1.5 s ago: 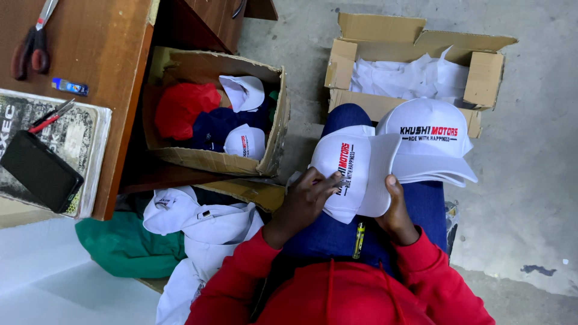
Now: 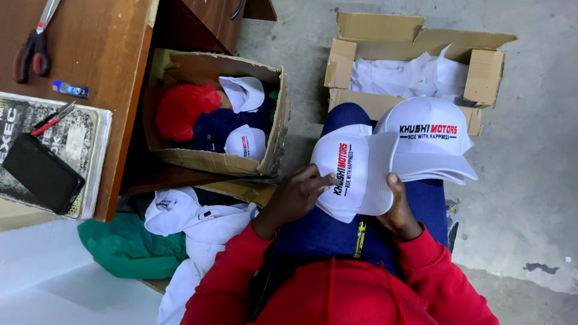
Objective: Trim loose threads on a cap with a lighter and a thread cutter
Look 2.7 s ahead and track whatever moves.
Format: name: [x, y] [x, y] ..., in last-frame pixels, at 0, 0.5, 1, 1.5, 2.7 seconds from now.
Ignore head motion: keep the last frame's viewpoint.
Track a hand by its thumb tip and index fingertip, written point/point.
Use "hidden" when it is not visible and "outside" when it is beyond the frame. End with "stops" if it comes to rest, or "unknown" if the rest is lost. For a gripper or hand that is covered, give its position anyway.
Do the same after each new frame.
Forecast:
right hand: [396, 171]/[361, 161] [398, 171]/[365, 157] [378, 200]/[362, 169] [373, 211]/[364, 171] [374, 207]/[371, 162]

